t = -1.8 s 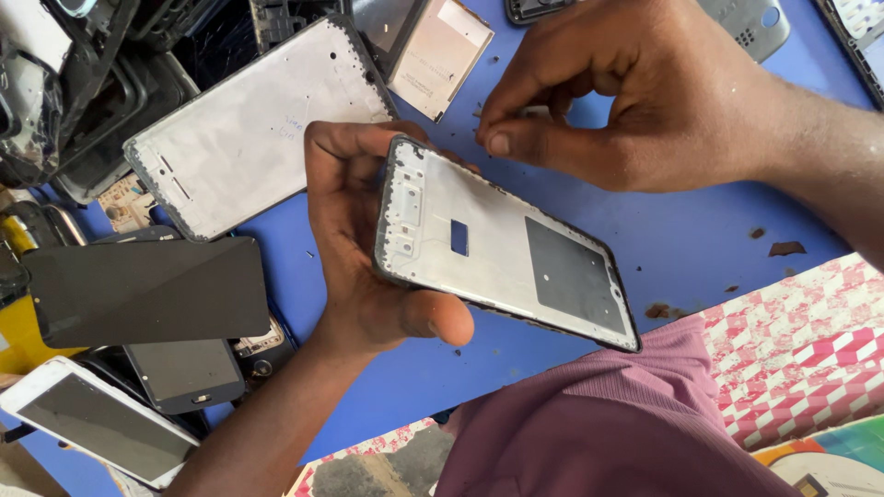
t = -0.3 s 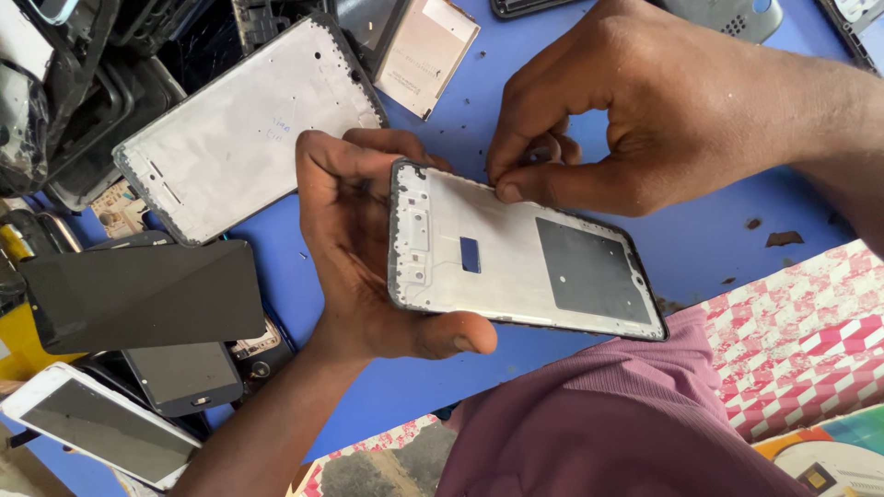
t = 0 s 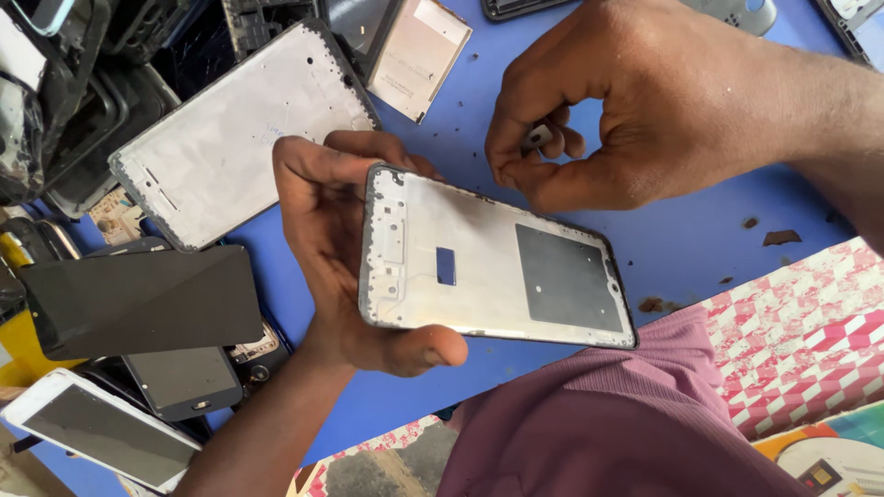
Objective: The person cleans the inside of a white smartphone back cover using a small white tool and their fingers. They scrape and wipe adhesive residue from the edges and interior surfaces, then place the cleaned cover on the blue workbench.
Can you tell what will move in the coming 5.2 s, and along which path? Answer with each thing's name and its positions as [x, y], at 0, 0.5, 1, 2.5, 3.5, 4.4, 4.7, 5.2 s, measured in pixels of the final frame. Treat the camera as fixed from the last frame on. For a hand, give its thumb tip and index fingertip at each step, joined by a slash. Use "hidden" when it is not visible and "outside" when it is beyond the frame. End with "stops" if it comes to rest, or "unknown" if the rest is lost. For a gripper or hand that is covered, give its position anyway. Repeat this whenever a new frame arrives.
white smartphone cover frame with black rim and black patch: [493, 260] [525, 210] [534, 201] [505, 208] [500, 206] [501, 212] [495, 204] [493, 179]
small thin scraping blade: [537, 137] [489, 79] [508, 115] [460, 140] [464, 129] [461, 143] [460, 118] [458, 129]
left hand: [469, 348]/[369, 172] [494, 289]/[399, 108] [486, 212]/[430, 105] [446, 188]/[424, 138] [446, 193]/[425, 143] [447, 190]/[426, 143] [439, 185]/[416, 141] [432, 179]/[397, 126]
right hand: [536, 191]/[514, 169] [518, 86]/[482, 52] [514, 116]/[502, 101] [459, 141]/[461, 126] [457, 118]/[473, 117] [458, 144]/[476, 135] [455, 122]/[456, 111] [494, 124]/[456, 121]

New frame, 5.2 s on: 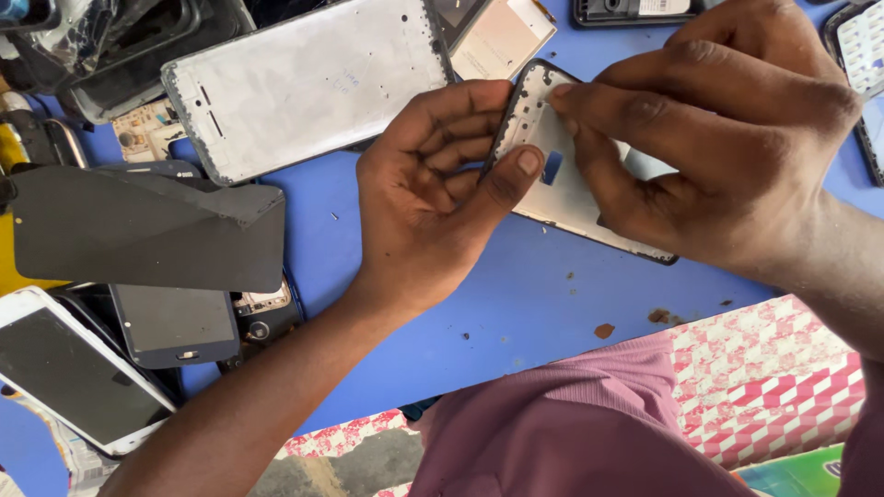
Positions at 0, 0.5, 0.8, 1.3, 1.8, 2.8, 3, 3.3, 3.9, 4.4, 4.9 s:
white smartphone cover frame with black rim and black patch: [587, 171] [594, 184] [594, 182] [594, 184] [598, 183] [599, 186] [600, 187] [598, 187] [595, 188] stops
small thin scraping blade: [571, 115] [565, 125] [564, 123] [553, 128] [560, 112] [565, 109] [565, 106] [563, 106] [567, 103] [558, 108] [559, 108]
left hand: [526, 159]/[502, 101] [525, 170]/[511, 127] stops
right hand: [606, 118]/[578, 105] [575, 119]/[573, 108] [569, 119]/[577, 112] [562, 117]/[564, 113] [573, 106]/[574, 102] [562, 104]/[574, 97] [567, 101]/[569, 95] [560, 99]/[569, 98] [567, 103]/[567, 94] [551, 103]/[556, 95] [553, 103]/[560, 94]

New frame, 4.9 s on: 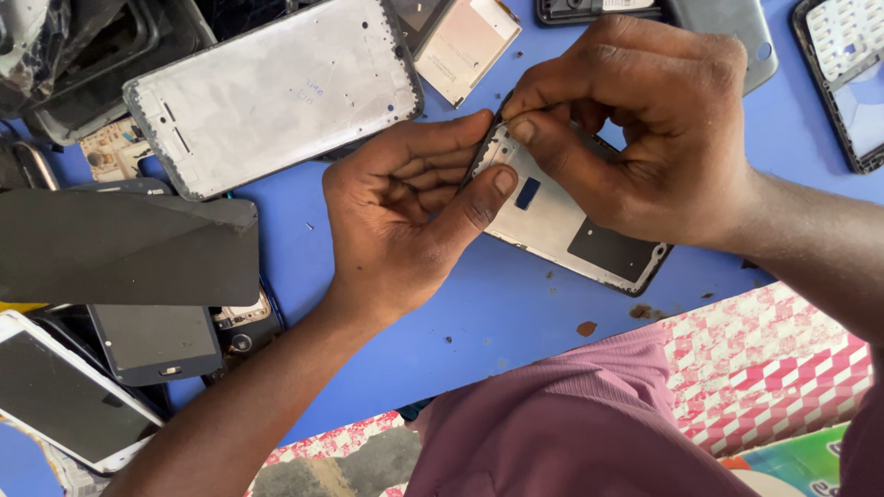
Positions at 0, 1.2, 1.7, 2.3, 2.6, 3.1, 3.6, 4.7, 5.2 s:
white smartphone cover frame with black rim and black patch: [566, 197] [569, 196] [569, 196] [568, 198] [568, 198] [567, 199] [558, 207] [538, 199] [546, 193]
small thin scraping blade: [528, 113] [526, 112] [524, 119] [526, 116] [525, 117] [537, 107] [550, 96] [564, 68] [578, 63]
left hand: [500, 181]/[487, 136] [500, 180]/[488, 138] [501, 180]/[490, 139] [503, 182]/[490, 137] [502, 180]/[490, 139] [501, 176]/[490, 134] [485, 139]/[474, 132] [462, 129]/[449, 111] [450, 136]/[428, 135]
right hand: [522, 108]/[527, 100] [519, 106]/[523, 98] [524, 125]/[531, 116] [518, 111]/[524, 107] [521, 116]/[529, 106] [537, 127]/[538, 118] [529, 101]/[533, 98] [532, 81]/[554, 59] [536, 73]/[568, 48]

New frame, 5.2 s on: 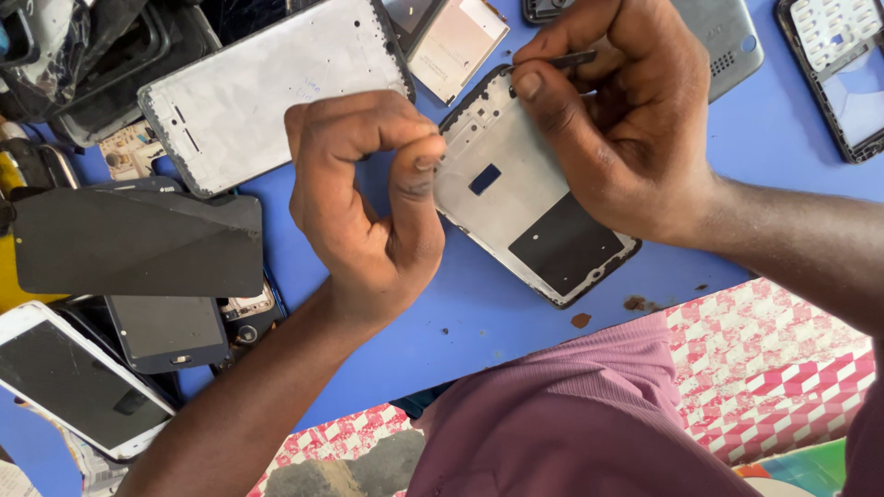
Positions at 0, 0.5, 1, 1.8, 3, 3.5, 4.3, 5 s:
white smartphone cover frame with black rim and black patch: [533, 191] [544, 172] [566, 134] [586, 171] [561, 158] [559, 158] stops
small thin scraping blade: [559, 62] [587, 38] [598, 26] [620, 2] [529, 98] [524, 98] [513, 114] [507, 124]
left hand: [434, 136]/[413, 136] [427, 176]/[409, 178] [462, 234]/[469, 257] [412, 139]/[405, 189] [474, 157]/[476, 167] stops
right hand: [519, 73]/[549, 48] [568, 58]/[579, 44] outside/[616, 41] [611, 17]/[609, 19] [535, 107]/[547, 89] [530, 105]/[544, 93] [516, 122]/[533, 110] [503, 137]/[523, 112]

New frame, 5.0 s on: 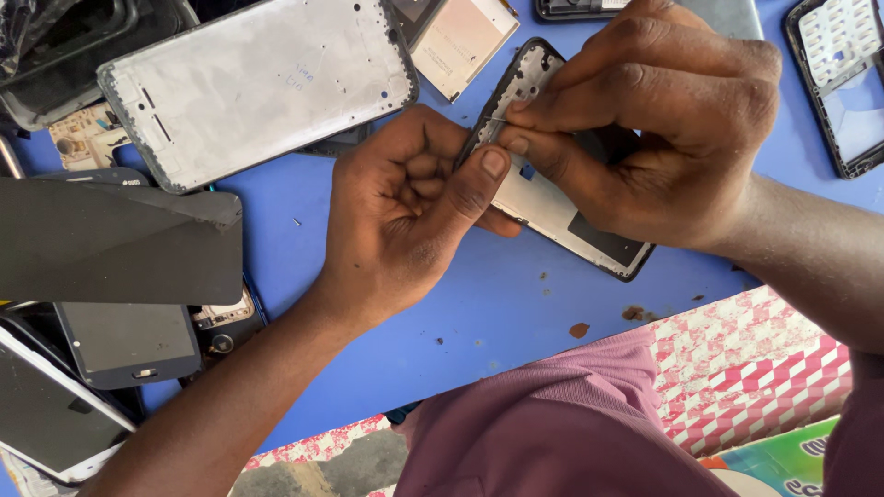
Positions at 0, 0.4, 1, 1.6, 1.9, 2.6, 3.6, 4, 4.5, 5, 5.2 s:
small thin scraping blade: [521, 126] [526, 121] [519, 130] [524, 121] [525, 117] [526, 117] [526, 118] [517, 131] [528, 112] [527, 106] [520, 113]
left hand: [492, 162]/[490, 172] [496, 164]/[495, 169] [494, 165]/[492, 167] [498, 165]/[494, 169] [499, 169]/[494, 173] [502, 168]/[493, 172] [505, 179]/[495, 176] stops
right hand: [515, 139]/[540, 114] [529, 134]/[545, 115] [520, 146]/[542, 125] [522, 132]/[549, 120] [525, 132]/[548, 113] [523, 131]/[553, 117] [526, 127]/[551, 111] [521, 137]/[540, 121] [536, 115]/[539, 100] [545, 96]/[539, 96] [541, 97]/[535, 102]

